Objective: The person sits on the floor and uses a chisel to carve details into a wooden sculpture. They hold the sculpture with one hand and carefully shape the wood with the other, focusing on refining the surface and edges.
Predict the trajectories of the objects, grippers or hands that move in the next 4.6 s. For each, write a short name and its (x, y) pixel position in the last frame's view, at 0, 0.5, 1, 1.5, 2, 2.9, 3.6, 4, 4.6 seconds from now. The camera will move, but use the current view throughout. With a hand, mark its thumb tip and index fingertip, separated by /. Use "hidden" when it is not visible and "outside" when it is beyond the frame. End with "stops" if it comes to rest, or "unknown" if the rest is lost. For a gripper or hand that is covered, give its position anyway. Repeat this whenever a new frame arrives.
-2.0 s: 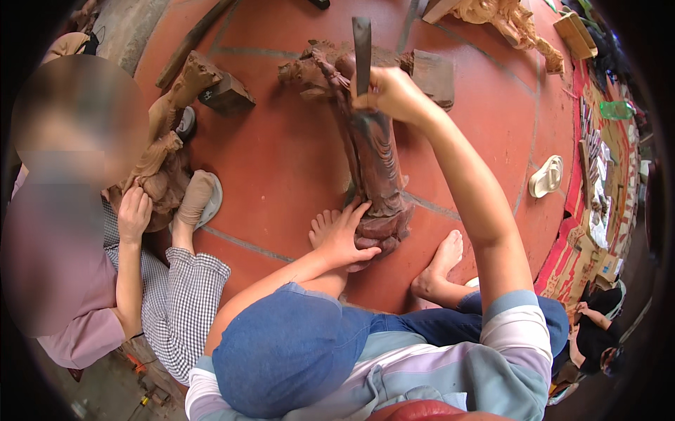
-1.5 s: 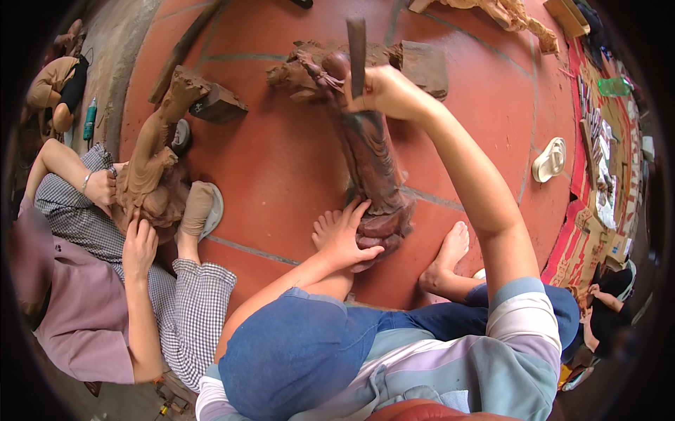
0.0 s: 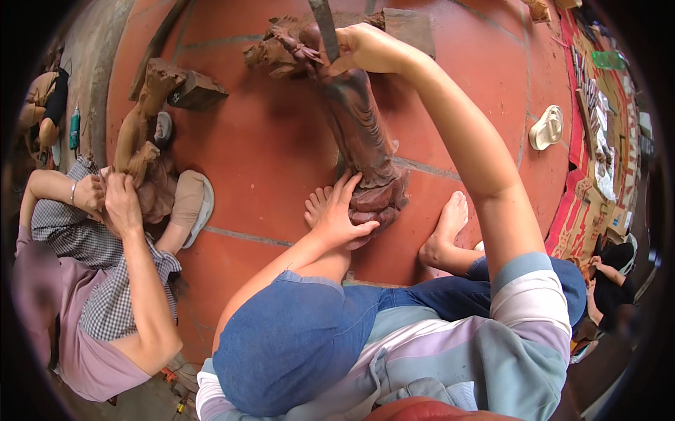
flat metal chisel: (326, 29) (342, 26) (356, 16) (381, 29) (361, 21) (344, 19) (428, 74) (410, 67) (424, 61)
right hand: (333, 72)/(331, 62) (330, 75)/(331, 64) (352, 67)/(353, 60) (361, 65)/(363, 58) (354, 64)/(357, 58) (336, 69)/(338, 61) (386, 76)/(391, 67) (353, 71)/(361, 72) (370, 67)/(378, 71)

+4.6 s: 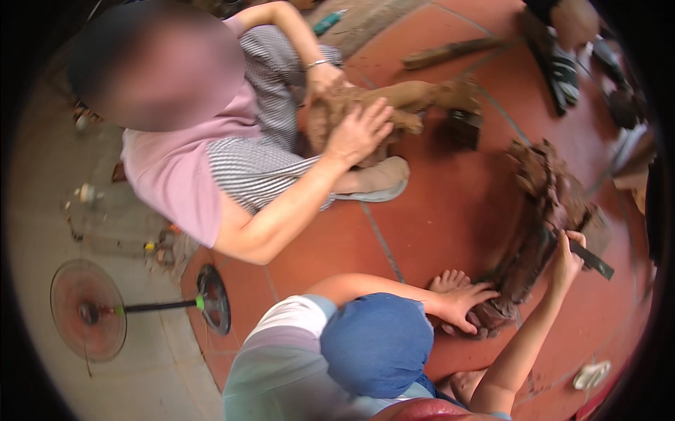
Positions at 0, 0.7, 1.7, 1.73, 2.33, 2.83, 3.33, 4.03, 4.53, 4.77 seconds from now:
flat metal chisel: (589, 259) (586, 256) (584, 259) (584, 258) (578, 249) (583, 251) (573, 237) (575, 232) (586, 238) (585, 244)
right hand: (561, 232)/(563, 238) (562, 229)/(563, 233) (559, 234)/(562, 237) (558, 233)/(560, 236) (553, 230)/(555, 228) (555, 230)/(556, 229) (549, 220)/(551, 220) (548, 217)/(552, 219) (554, 217)/(559, 224) (558, 219)/(564, 230)

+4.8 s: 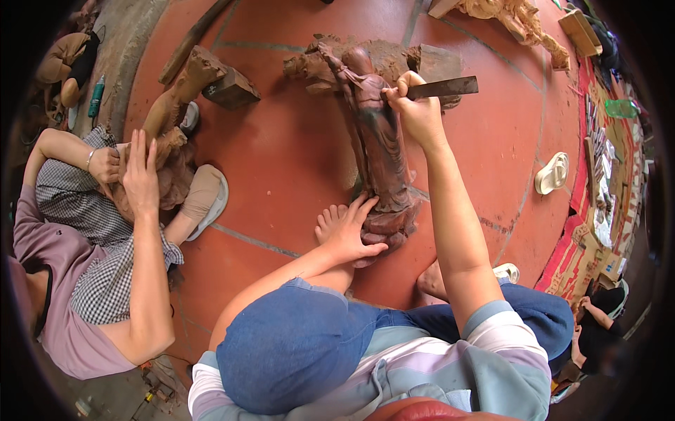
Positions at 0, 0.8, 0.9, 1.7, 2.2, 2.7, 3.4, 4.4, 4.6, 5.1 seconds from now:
flat metal chisel: (432, 89) (415, 93) (437, 91) (412, 91) (417, 91) (424, 83) (440, 96) (427, 84) (437, 84) (434, 93)
right hand: (382, 90)/(397, 94) (375, 94)/(385, 97) (382, 93)/(392, 95) (373, 94)/(384, 97) (370, 92)/(381, 94) (375, 91)/(391, 95) (386, 89)/(403, 97) (381, 87)/(398, 88) (385, 85)/(403, 87) (385, 87)/(400, 91)

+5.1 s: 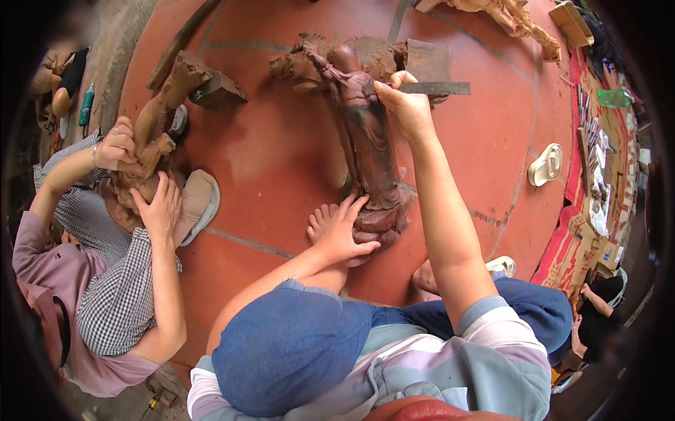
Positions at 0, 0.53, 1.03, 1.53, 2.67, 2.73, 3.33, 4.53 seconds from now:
flat metal chisel: (424, 88) (417, 87) (429, 90) (425, 86) (420, 86) (422, 89) (426, 84) (440, 98)
right hand: (374, 84)/(389, 88) (368, 83)/(385, 85) (376, 82)/(392, 87) (375, 82)/(394, 85) (369, 82)/(385, 85) (373, 85)/(389, 87) (373, 78)/(390, 83) (395, 89)/(412, 93)

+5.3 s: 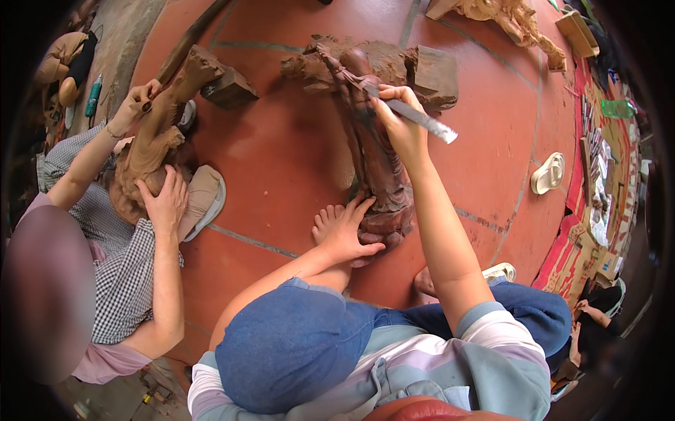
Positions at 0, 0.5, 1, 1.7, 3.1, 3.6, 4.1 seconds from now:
flat metal chisel: (413, 115) (402, 128) (393, 128) (401, 130) (397, 133) (404, 116) (425, 156)
left hand: (375, 249)/(369, 197) (375, 250)/(369, 198) (375, 249)/(369, 198) (381, 248)/(375, 197) (379, 247)/(372, 198) (378, 244)/(370, 196) (367, 242)/(357, 191)
right hand: (374, 99)/(382, 94) (371, 103)/(379, 101) (368, 103)/(375, 101) (376, 107)/(380, 105) (372, 110)/(377, 106) (377, 94)/(382, 96) (396, 133)/(399, 133)

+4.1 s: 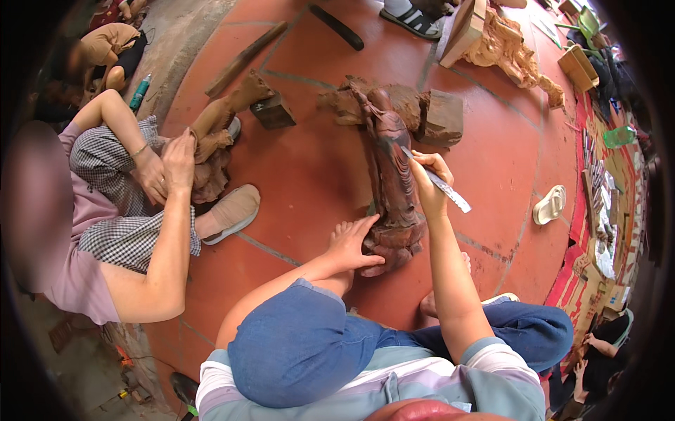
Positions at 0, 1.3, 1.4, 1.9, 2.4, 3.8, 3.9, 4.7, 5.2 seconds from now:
flat metal chisel: (437, 181) (424, 153) (418, 158) (423, 152) (424, 164) (417, 162) (412, 152) (416, 159) (415, 157)
left hand: (381, 262)/(376, 215) (381, 269)/(382, 227) stops
right hand: (413, 161)/(415, 160) (397, 131)/(402, 133) (396, 137)/(401, 138) (396, 129)/(401, 130) (397, 138)/(403, 138) (392, 135)/(398, 136) (391, 129)/(396, 130) (391, 134)/(396, 133) (394, 135)/(399, 135)

